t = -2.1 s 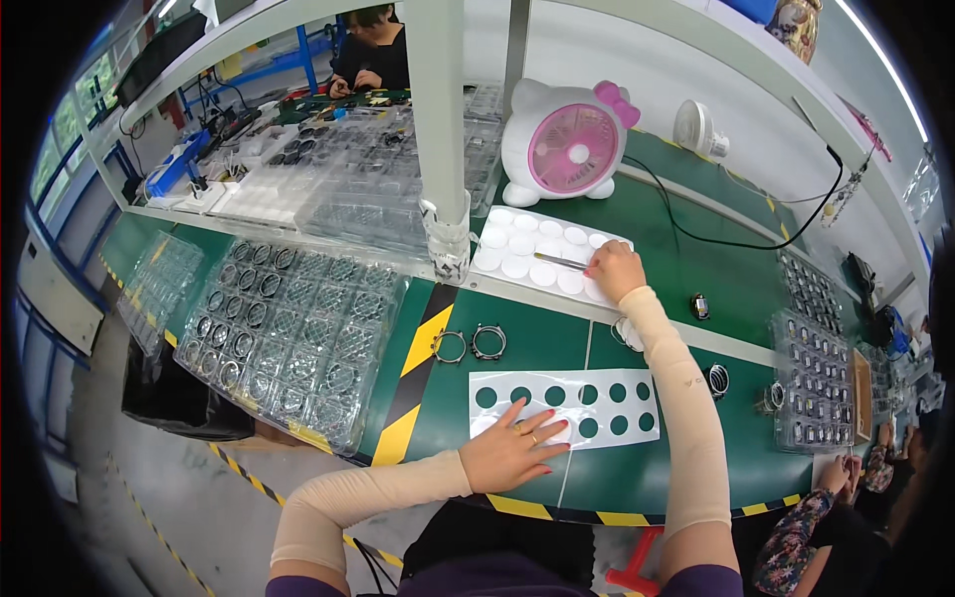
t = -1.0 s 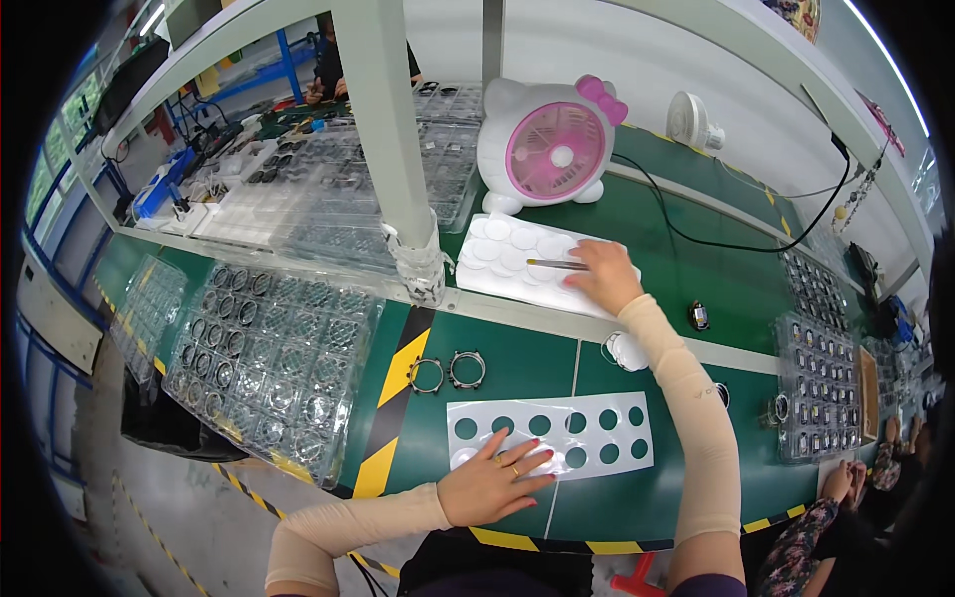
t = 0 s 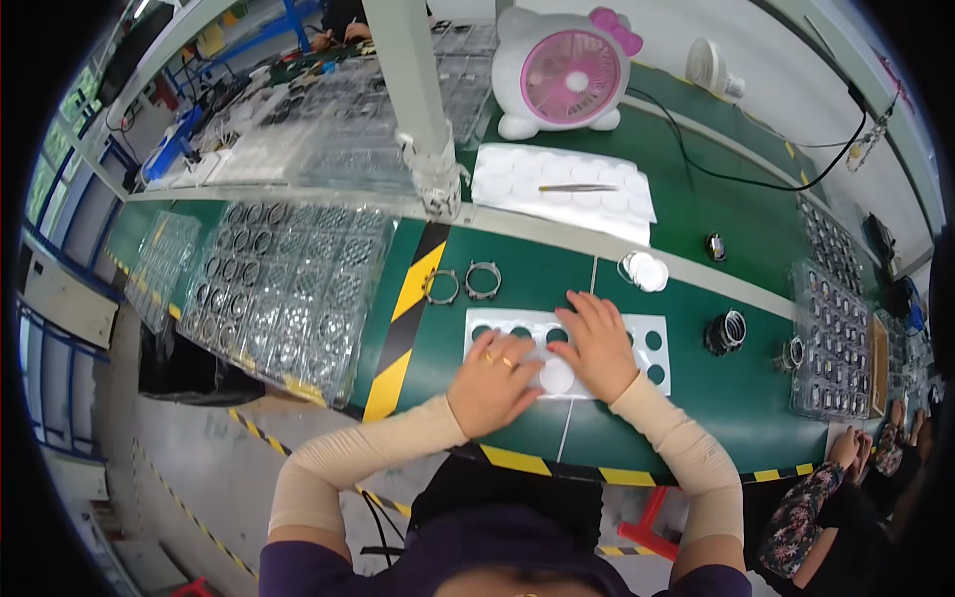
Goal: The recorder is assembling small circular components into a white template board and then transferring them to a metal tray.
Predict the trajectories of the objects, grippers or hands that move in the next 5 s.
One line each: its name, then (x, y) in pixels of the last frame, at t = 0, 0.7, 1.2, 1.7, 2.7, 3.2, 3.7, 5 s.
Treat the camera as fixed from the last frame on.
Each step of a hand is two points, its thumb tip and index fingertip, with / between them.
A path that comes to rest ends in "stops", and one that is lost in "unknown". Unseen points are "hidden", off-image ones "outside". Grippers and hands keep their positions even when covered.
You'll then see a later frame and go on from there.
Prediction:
white sheet with round holes: (567, 354) (578, 362) (594, 358) (576, 358) stops
white round adhesive disc: (557, 378) (557, 378) (570, 383) (611, 334) (631, 291) (605, 288) (596, 305) (602, 322)
metal watch case ring: (482, 279) (482, 279) (482, 279) (490, 281) (592, 298) (596, 303) (595, 305) (596, 321)
left hand: (537, 399)/(543, 368) (547, 361)/(538, 345) (557, 357)/(556, 356) (498, 276)/(510, 263) (581, 286)/(603, 290) (575, 270)/(607, 288) (580, 268)/(604, 287) (591, 285)/(612, 301)
right hand: (557, 347)/(564, 313) (568, 389)/(570, 345) (574, 398)/(575, 380) (615, 339)/(607, 332) (646, 293)/(636, 282) (614, 288)/(606, 293) (602, 301)/(616, 287) (601, 305)/(604, 302)

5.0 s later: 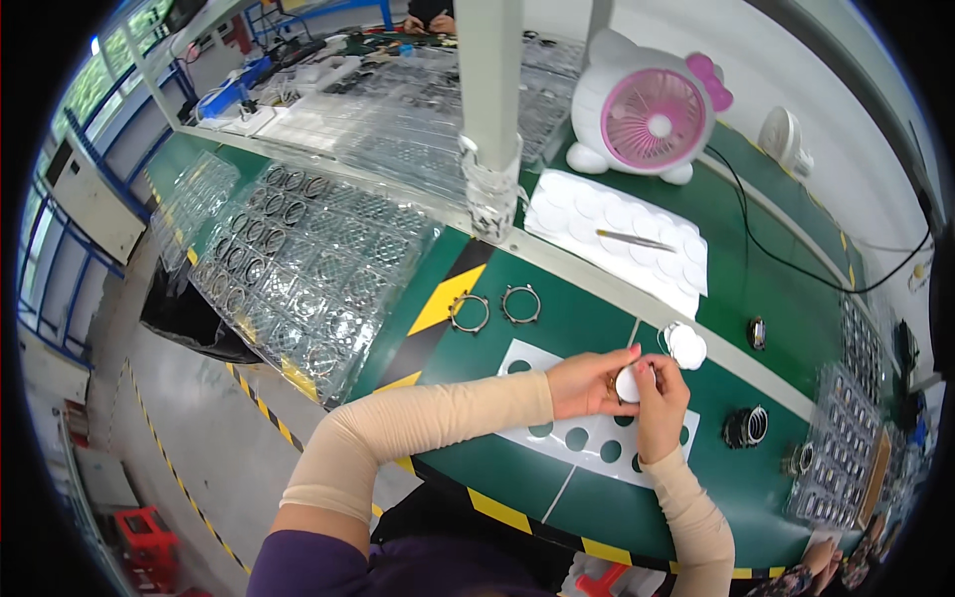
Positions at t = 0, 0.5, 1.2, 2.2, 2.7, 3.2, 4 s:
white round adhesive disc: (630, 384) (633, 370) (631, 365) (683, 335) hidden hidden hidden
metal watch case ring: (627, 385) (633, 370) (631, 365) (634, 355) (761, 421) stops
left hand: (632, 346)/(649, 366) (629, 337)/(648, 359) (625, 328)/(644, 346) (616, 339)/(628, 354) (636, 364)/(647, 380) (632, 384)/(631, 408) (642, 388)/(640, 411)
right hand: (637, 368)/(640, 366) (626, 377)/(641, 349) (637, 371)/(650, 338) (646, 372)/(668, 338) (748, 424)/(782, 409) (632, 370)/(625, 361) (643, 369)/(633, 365)

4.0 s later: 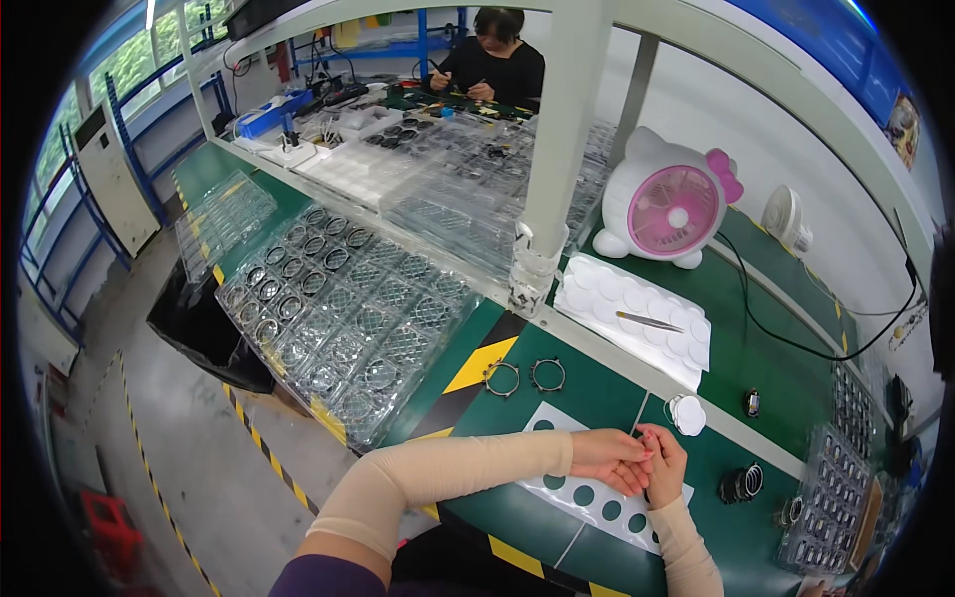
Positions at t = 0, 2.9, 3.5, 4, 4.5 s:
left hand: (647, 449)/(644, 469) (649, 448)/(646, 468) (650, 452)/(648, 471) (635, 442)/(643, 452) (625, 433)/(630, 447)
right hand: (648, 433)/(638, 429) (651, 430)/(641, 428) (719, 432)/(728, 408) (785, 518)/(834, 486) (810, 588)/outside

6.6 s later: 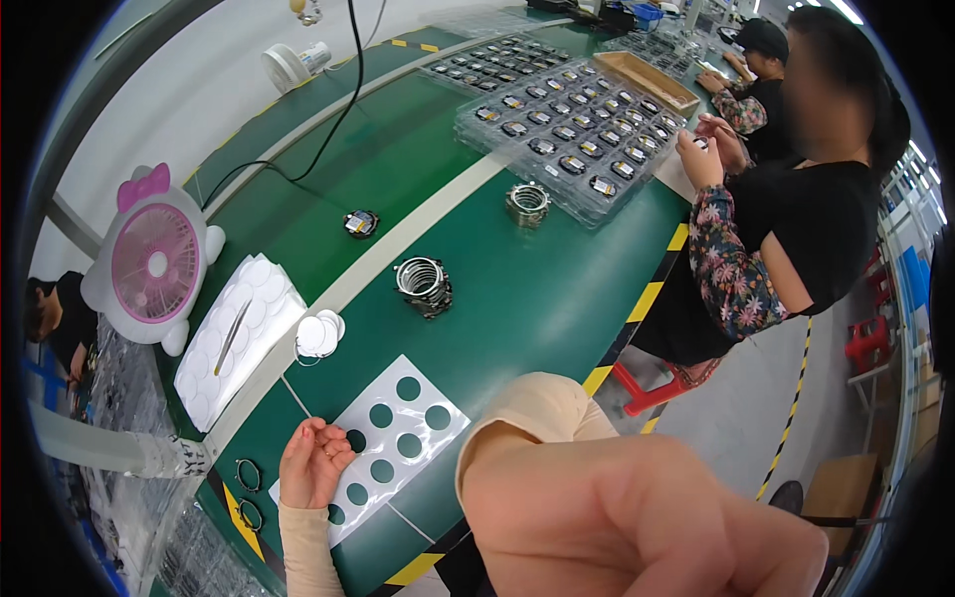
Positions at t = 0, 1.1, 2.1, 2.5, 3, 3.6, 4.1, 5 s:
white round adhesive disc: hidden (316, 540) (301, 531) (304, 523) (309, 510) (269, 435) (272, 455) (282, 452)
metal watch case ring: (249, 475) (249, 475) (249, 475) (249, 475) (241, 459) (283, 433) (299, 433) (306, 433)
left hand: (304, 425)/(321, 424) (221, 490)/(260, 513) (288, 483)/(306, 482) (285, 491)/(296, 499) (236, 464)/(229, 448) (252, 442)/(283, 408) (264, 429)/(295, 412) (269, 429)/(294, 414)
right hand: outside (292, 476)/(267, 437) (338, 501)/(288, 488) (350, 519)/(335, 520) (325, 500)/(318, 489) (291, 406)/(295, 412) (296, 429)/(304, 432) (305, 430)/(298, 406)

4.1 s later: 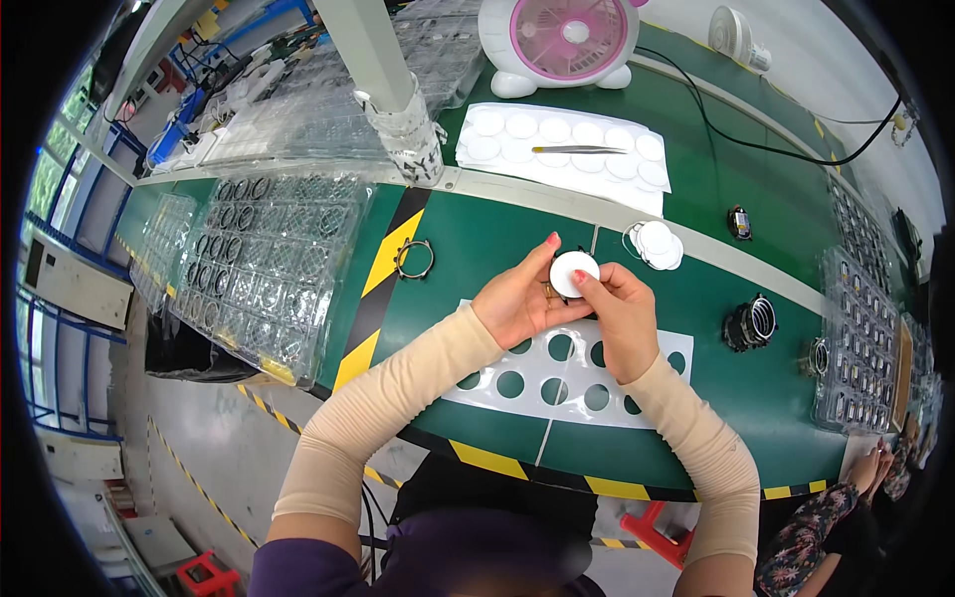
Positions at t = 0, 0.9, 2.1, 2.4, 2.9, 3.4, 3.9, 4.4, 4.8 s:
white round adhesive disc: (575, 273) (575, 279) (591, 299) (580, 289) (585, 306) (586, 314) (590, 306) (587, 315) (579, 301)
metal watch case ring: (570, 276) (574, 283) (567, 294) (558, 277) (565, 299) (564, 307) (569, 300) (565, 308) (557, 297)
left hand: (550, 235)/(582, 259) (552, 240)/(581, 259) (545, 253)/(573, 264) (526, 240)/(554, 249) (537, 251)/(560, 265) (539, 258)/(560, 270) (536, 257)/(560, 270) (541, 258)/(565, 275) (534, 247)/(564, 264)
right hand: (582, 274)/(579, 282) (579, 281)/(597, 262) (552, 274)/(550, 271) (539, 288)/(552, 254) (551, 289)/(554, 276) (555, 294)/(558, 286) (558, 287)/(561, 277) (555, 295)/(558, 284) (640, 254)/(702, 197)

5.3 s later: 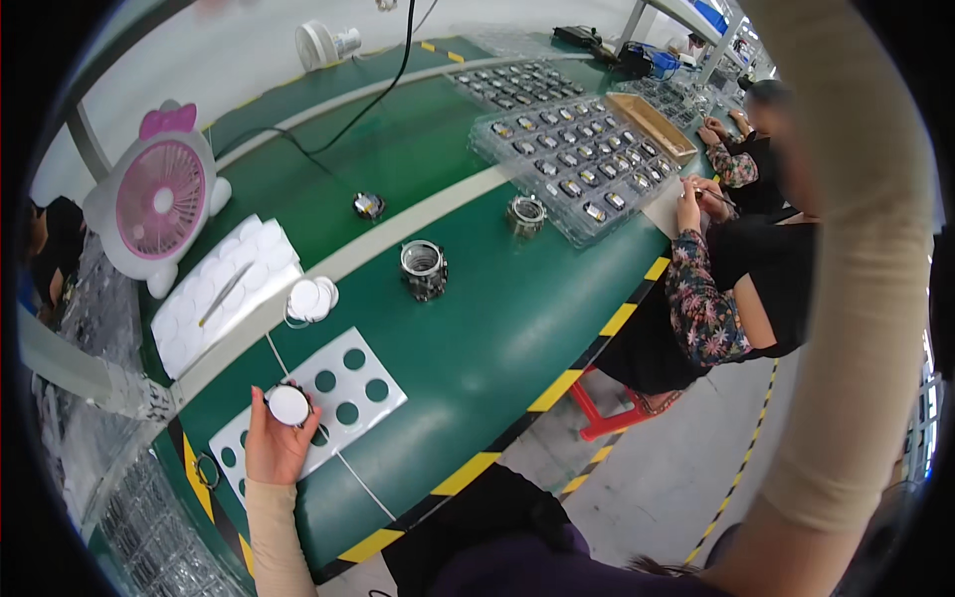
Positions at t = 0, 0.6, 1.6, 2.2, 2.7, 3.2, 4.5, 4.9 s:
white round adhesive disc: (288, 404) (253, 407) (287, 402) (278, 398) (289, 314) hidden hidden hidden
metal watch case ring: (289, 404) (253, 410) (288, 400) (279, 397) (262, 387) (268, 393) (273, 416) (286, 428)
left hand: (249, 390)/(279, 384) (221, 400)/(248, 382) (252, 392)/(278, 380) (239, 392)/(269, 376) (244, 392)/(258, 398) (279, 410)/(276, 376) (233, 409)/(263, 389) (247, 411)/(281, 398)

